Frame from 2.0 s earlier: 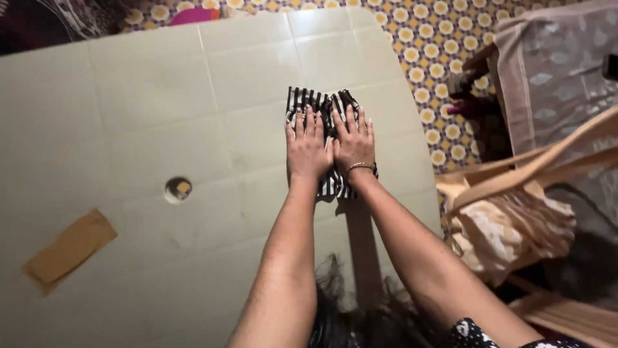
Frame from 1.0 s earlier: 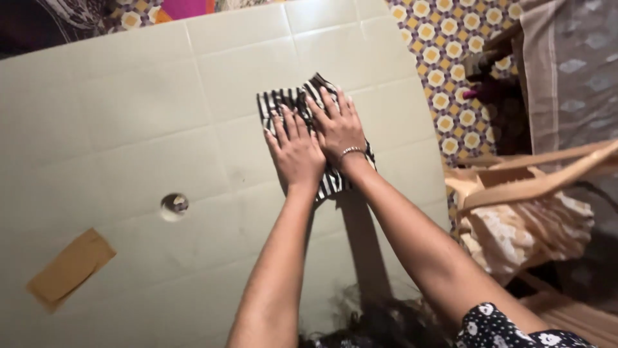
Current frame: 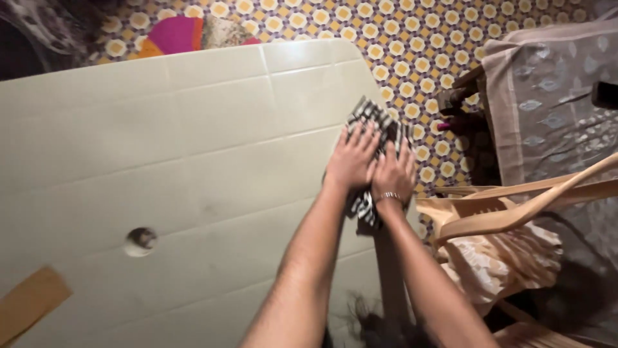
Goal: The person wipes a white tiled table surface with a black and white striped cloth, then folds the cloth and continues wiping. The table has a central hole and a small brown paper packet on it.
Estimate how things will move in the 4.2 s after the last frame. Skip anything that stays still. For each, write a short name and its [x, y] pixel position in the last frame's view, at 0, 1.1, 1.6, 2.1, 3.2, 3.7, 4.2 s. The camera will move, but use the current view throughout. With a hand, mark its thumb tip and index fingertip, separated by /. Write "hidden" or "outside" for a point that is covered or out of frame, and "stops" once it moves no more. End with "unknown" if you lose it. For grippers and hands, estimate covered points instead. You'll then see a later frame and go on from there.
black and white striped cloth: [375, 160] [308, 86] [228, 153] [251, 201] [216, 105] [220, 144] [229, 206]
left hand: [375, 160]/[376, 130] [302, 74]/[295, 48] [218, 154]/[196, 136] [241, 190]/[223, 170] [203, 93]/[190, 74] [215, 144]/[198, 121] [218, 200]/[207, 188]
right hand: [380, 156]/[389, 142] [305, 57]/[310, 39] [210, 139]/[200, 113] [249, 183]/[251, 159] [210, 89]/[205, 66] [220, 138]/[212, 113] [224, 194]/[232, 175]

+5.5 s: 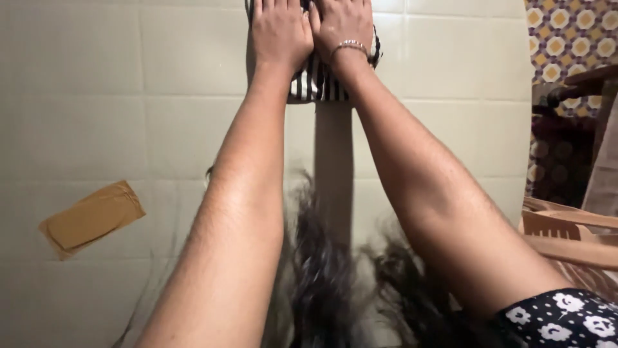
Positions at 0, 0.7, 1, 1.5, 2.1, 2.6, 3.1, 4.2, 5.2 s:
black and white striped cloth: [314, 39] [340, 166] [241, 158] [247, 137] [422, 95] [399, 29] [186, 12] [143, 105] [291, 184]
right hand: [310, 7]/outside [340, 150]/[357, 122] [237, 148]/[242, 111] [249, 118]/[256, 78] [437, 68]/[456, 41] outside outside [114, 96]/[89, 55] [286, 170]/[288, 135]

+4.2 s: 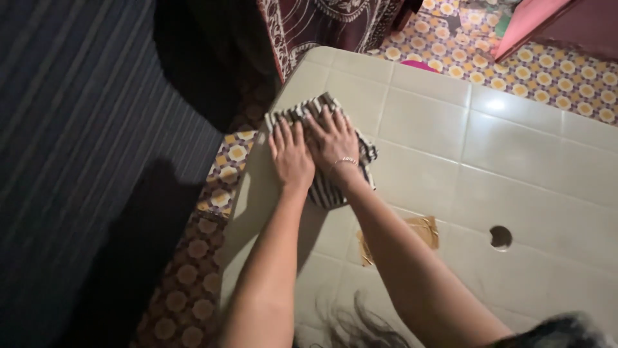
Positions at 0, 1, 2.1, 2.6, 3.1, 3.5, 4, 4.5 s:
black and white striped cloth: [319, 150] [401, 230] [403, 298] [450, 224] [460, 205] [460, 244] [451, 329] [455, 307]
left hand: [307, 144]/[297, 121] [398, 218]/[393, 191] [410, 284]/[405, 250] [453, 208]/[443, 179] [460, 190]/[452, 161] [465, 234]/[451, 200] [454, 322]/[442, 282] [456, 290]/[448, 258]
right hand: [309, 140]/[309, 115] [401, 218]/[412, 193] [408, 280]/[425, 264] [449, 208]/[462, 188] [460, 191]/[474, 171] [460, 234]/[474, 209] [449, 315]/[467, 291] [451, 288]/[470, 268]

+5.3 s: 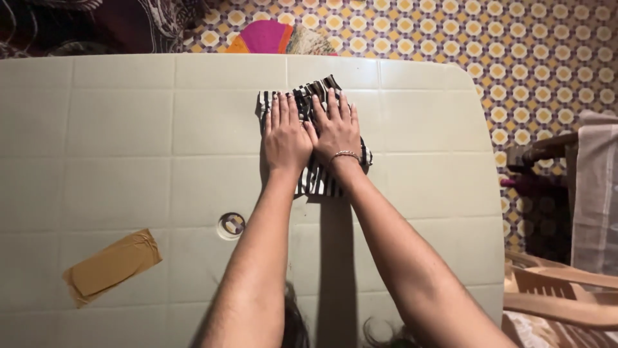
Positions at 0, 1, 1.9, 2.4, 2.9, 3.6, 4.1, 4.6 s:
black and white striped cloth: [313, 138] [299, 196] [307, 178] [383, 119] [439, 123] [298, 93] [402, 93] [411, 162]
left hand: [305, 123]/[288, 95] [295, 188]/[275, 155] [303, 161]/[283, 134] [384, 99]/[360, 71] [438, 102]/[431, 75] [289, 81]/[273, 58] [400, 83]/[396, 55] [407, 151]/[413, 123]
right hand: [306, 124]/[316, 95] [303, 188]/[307, 157] [304, 160]/[312, 133] [383, 99]/[392, 73] [446, 100]/[461, 79] [292, 75]/[291, 51] [404, 82]/[410, 56] [417, 148]/[431, 132]

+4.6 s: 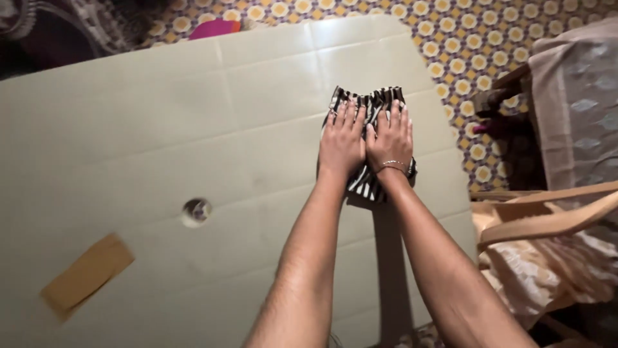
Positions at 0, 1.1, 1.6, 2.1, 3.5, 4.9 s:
black and white striped cloth: [368, 143] [330, 132] [335, 107] [364, 104] [267, 102] [282, 120]
left hand: [361, 134]/[360, 105] [226, 129]/[196, 108] [224, 124]/[183, 109] [222, 121]/[183, 106] [225, 123]/[190, 107] [222, 123]/[192, 105]
right hand: [370, 128]/[382, 111] [333, 127]/[319, 103] [310, 105]/[329, 70] [353, 96]/[345, 64] [253, 104]/[242, 75] [268, 124]/[261, 88]

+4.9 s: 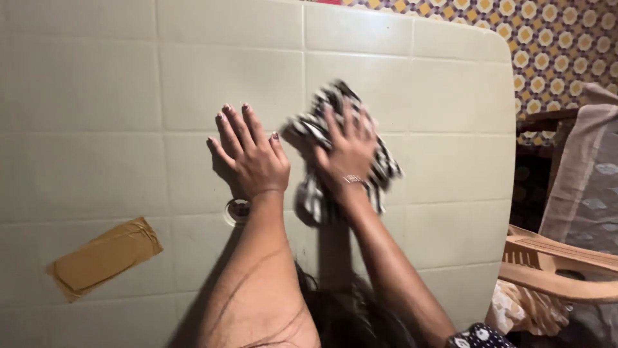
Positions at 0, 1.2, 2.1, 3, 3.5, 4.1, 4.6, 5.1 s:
black and white striped cloth: [344, 153] [457, 127] [458, 148] [477, 146] [337, 129] [416, 139] [390, 105] [411, 119]
left hand: [274, 137]/[242, 106] [280, 143]/[248, 111] [278, 141]/[246, 110] [283, 143]/[251, 110] [277, 149]/[245, 117] [282, 149]/[250, 118] stops
right hand: [323, 147]/[332, 106] [446, 97]/[453, 79] [444, 122]/[454, 100] [465, 110]/[480, 93] [315, 119]/[309, 83] [401, 117]/[418, 93] [362, 86]/[365, 56] [391, 83]/[419, 65]

